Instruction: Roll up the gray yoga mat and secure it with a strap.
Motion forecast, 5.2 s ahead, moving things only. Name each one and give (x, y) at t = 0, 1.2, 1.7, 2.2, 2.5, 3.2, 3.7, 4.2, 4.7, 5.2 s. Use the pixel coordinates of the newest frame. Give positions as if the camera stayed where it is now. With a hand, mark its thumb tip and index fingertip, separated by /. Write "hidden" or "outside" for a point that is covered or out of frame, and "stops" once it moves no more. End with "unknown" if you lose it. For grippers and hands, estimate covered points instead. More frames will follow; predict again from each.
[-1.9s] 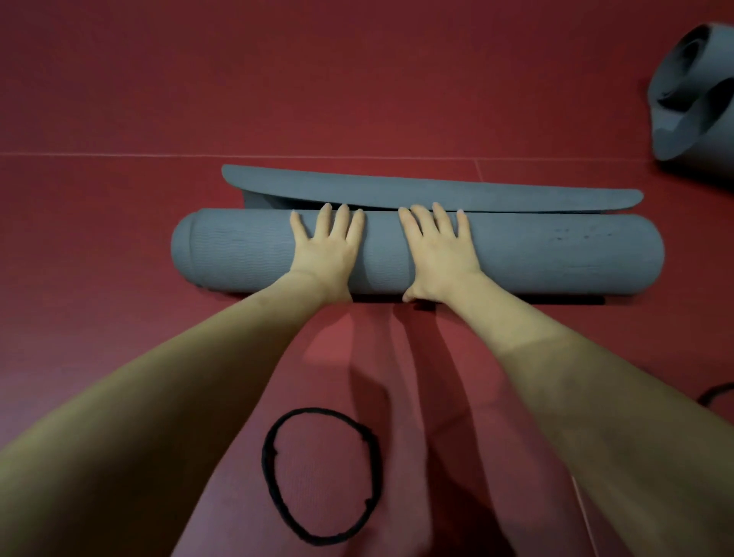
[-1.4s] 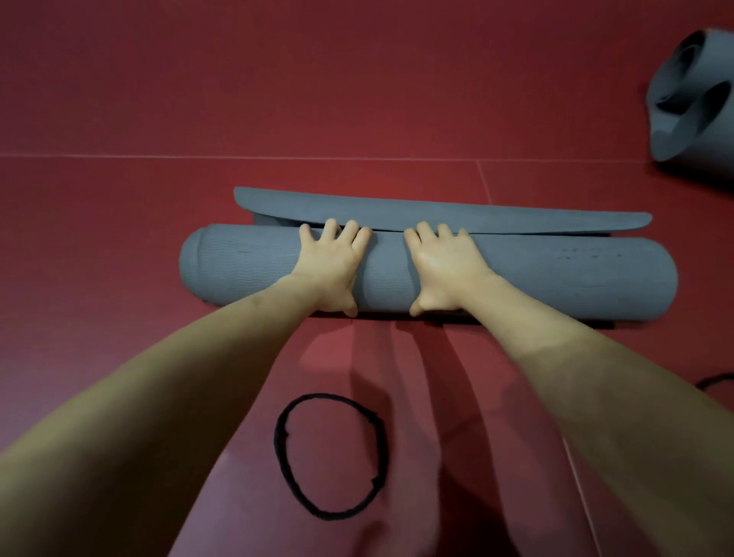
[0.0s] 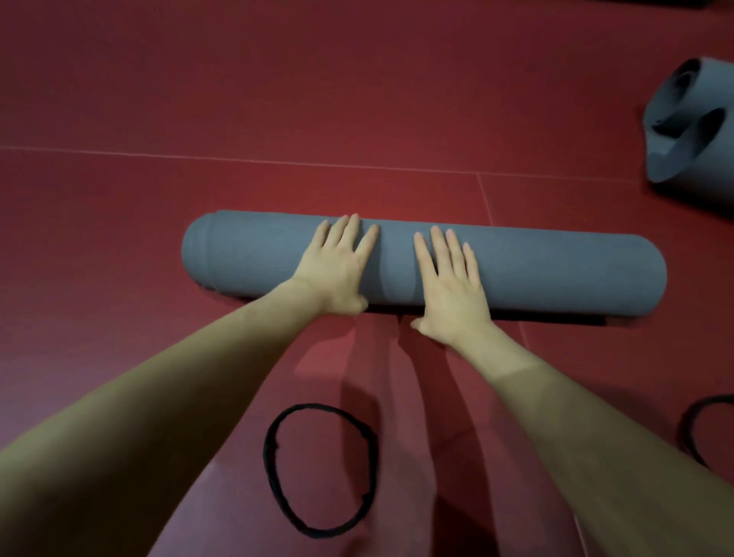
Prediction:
gray yoga mat: (419, 264) (399, 309) (402, 313) (395, 309) (390, 317) (327, 316) (261, 311) (291, 332) (310, 326) (297, 314)
black elastic loop strap: (321, 469) (321, 469) (321, 469) (425, 400) (543, 364) (477, 352) (431, 336) (534, 350) (610, 326) (664, 309)
left hand: (363, 293)/(371, 218) (328, 347)/(345, 254) (327, 345)/(349, 265) (385, 350)/(398, 259) (471, 365)/(497, 274) (426, 367)/(447, 271) (389, 351)/(390, 260) (505, 354)/(488, 259) (532, 346)/(493, 270) (475, 356)/(490, 270)
right hand: (415, 320)/(421, 233) (402, 353)/(408, 273) (359, 430)/(374, 406) (451, 354)/(448, 347) (561, 322)/(562, 314) (487, 305)/(486, 298) (450, 286)/(448, 279) (557, 303)/(548, 299) (644, 286)/(642, 310) (695, 264)/(679, 269)

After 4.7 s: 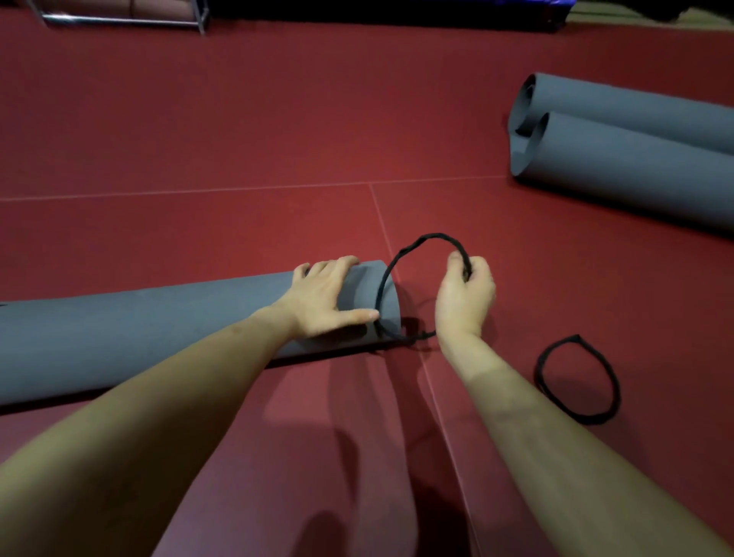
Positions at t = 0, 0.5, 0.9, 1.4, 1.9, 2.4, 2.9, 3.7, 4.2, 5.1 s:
gray yoga mat: (183, 327) (180, 321) (182, 317) (186, 307) (123, 212) hidden hidden hidden hidden hidden
black elastic loop strap: (423, 287) (448, 266) (397, 265) (382, 278) (356, 143) outside hidden hidden hidden outside
left hand: (377, 314)/(357, 260) (353, 335)/(358, 260) (346, 338)/(353, 249) (335, 337)/(373, 251) (317, 237)/(336, 121) outside unknown
right hand: (457, 254)/(454, 273) (477, 231)/(472, 237) (398, 265)/(391, 260) (372, 303)/(370, 294) (354, 186)/(364, 198) outside outside outside outside outside

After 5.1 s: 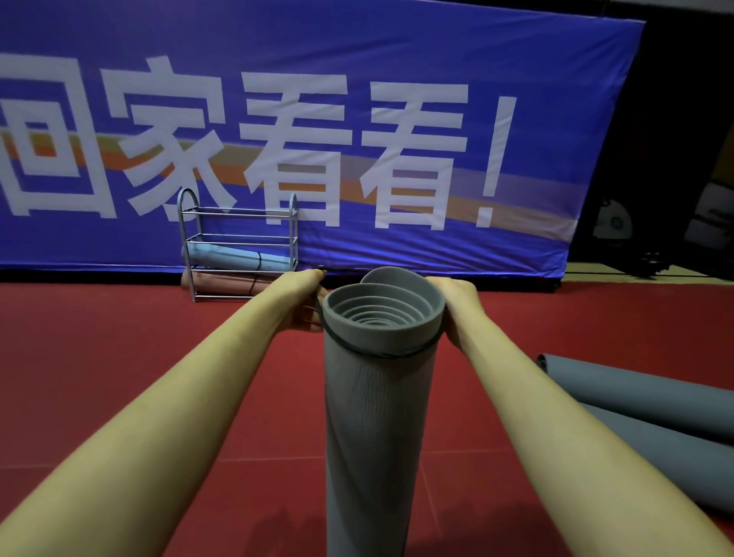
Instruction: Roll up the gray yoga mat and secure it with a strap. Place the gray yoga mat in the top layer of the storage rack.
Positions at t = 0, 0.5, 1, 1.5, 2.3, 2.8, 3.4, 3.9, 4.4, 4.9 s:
gray yoga mat: (374, 448) (369, 449) (369, 449) (369, 449) (381, 421) (457, 405) (450, 388) (421, 395) (450, 424) (382, 465)
black elastic loop strap: (381, 339) (370, 376) (371, 452) (373, 453) (385, 418) (422, 427) (417, 426) (399, 421) (443, 451) (375, 464)
left hand: (326, 276)/(330, 293) (313, 355)/(312, 369) (307, 431)/(307, 443) (328, 402)/(331, 428) (360, 254)/(364, 261) (401, 277)/(406, 263) (377, 298)/(375, 287) (350, 285)/(345, 279) (442, 439)/(377, 352) (425, 490)/(410, 400)
right hand: (418, 292)/(429, 288) (418, 357)/(414, 371) (417, 440)/(413, 442) (418, 407)/(407, 414) (450, 267)/(413, 268) (443, 274)/(444, 258) (425, 297)/(413, 288) (392, 296)/(391, 294) (414, 313)/(443, 333) (487, 388)/(487, 417)

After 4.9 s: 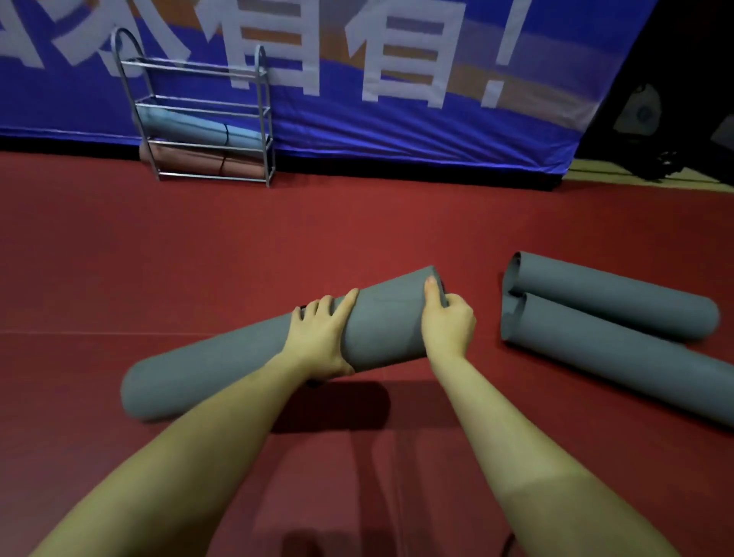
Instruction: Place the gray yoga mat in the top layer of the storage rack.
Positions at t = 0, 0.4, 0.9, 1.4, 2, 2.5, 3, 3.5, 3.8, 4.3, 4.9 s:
gray yoga mat: (292, 347) (276, 417) (278, 438) (283, 444) (317, 355) outside outside outside outside outside outside
black elastic loop strap: (307, 345) (311, 411) (314, 477) (323, 459) (363, 367) outside outside outside outside outside outside
left hand: (359, 368)/(353, 286) (341, 451)/(362, 374) (339, 484)/(341, 407) (284, 485)/(297, 408) (321, 395)/(327, 310) (179, 9)/outside outside outside outside outside outside
right hand: (434, 277)/(429, 306) (412, 391)/(425, 368) (356, 466)/(366, 417) (313, 487)/(323, 411) (352, 393)/(357, 314) (263, 6)/outside outside outside outside outside outside

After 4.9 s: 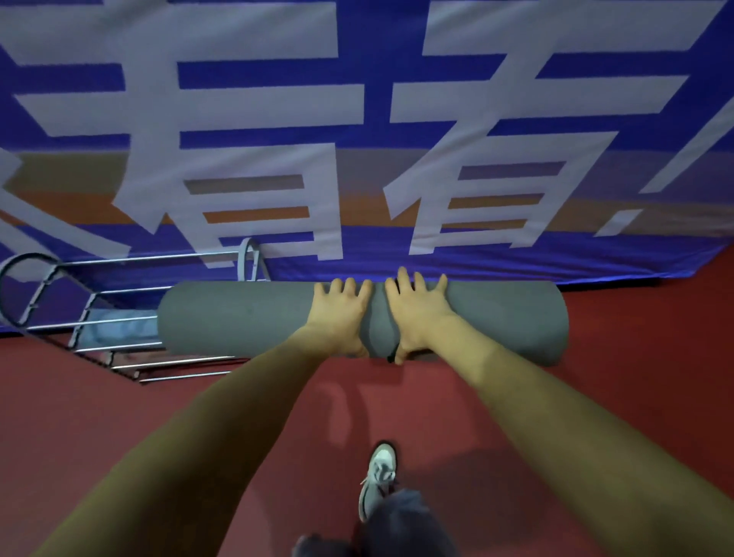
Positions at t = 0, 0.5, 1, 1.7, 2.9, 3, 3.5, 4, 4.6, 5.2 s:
gray yoga mat: (367, 319) (376, 271) (388, 270) (372, 287) (369, 304) (369, 306) (368, 305) (362, 295) (329, 303) (289, 299)
black elastic loop strap: (395, 339) (393, 289) (398, 288) (384, 303) (379, 322) (379, 325) (383, 326) (377, 314) (348, 321) (305, 316)
left hand: (369, 351)/(366, 276) (374, 294)/(378, 243) (384, 290)/(383, 246) (370, 310)/(361, 270) (361, 332)/(362, 290) (361, 334)/(363, 292) (346, 335)/(351, 288) (340, 319)/(337, 281) (310, 325)/(308, 290) (287, 318)/(285, 283)
right hand: (394, 357)/(388, 272) (395, 299)/(395, 252) (399, 289)/(398, 248) (386, 298)/(377, 267) (384, 328)/(383, 290) (385, 330)/(383, 293) (387, 331)/(390, 296) (381, 315)/(379, 281) (347, 327)/(351, 290) (308, 322)/(309, 286)

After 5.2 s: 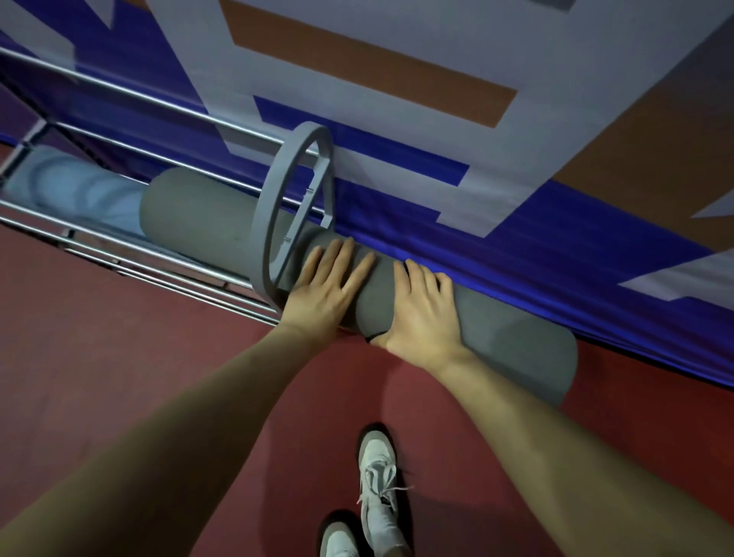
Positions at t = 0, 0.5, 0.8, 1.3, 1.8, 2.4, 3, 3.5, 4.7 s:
gray yoga mat: (356, 287) (351, 265) (352, 262) (310, 241) (290, 221) (291, 221) (261, 210) (247, 203) hidden
black elastic loop strap: (374, 335) (408, 294) (390, 277) (358, 248) (324, 216) (304, 241) (281, 222) (280, 225) hidden
left hand: (338, 320)/(360, 253) (331, 312)/(347, 255) (363, 340)/(384, 266) (336, 296)/(352, 241) (337, 274)/(356, 215) (367, 292)/(380, 236) (345, 265)/(362, 214) (341, 271)/(357, 216) unknown
right hand: (375, 350)/(404, 274) (442, 350)/(475, 247) (441, 350)/(466, 273) (374, 328)/(405, 259) (386, 313)/(445, 227) (398, 306)/(447, 248) (367, 291)/(419, 237) (369, 289)/(407, 239) unknown

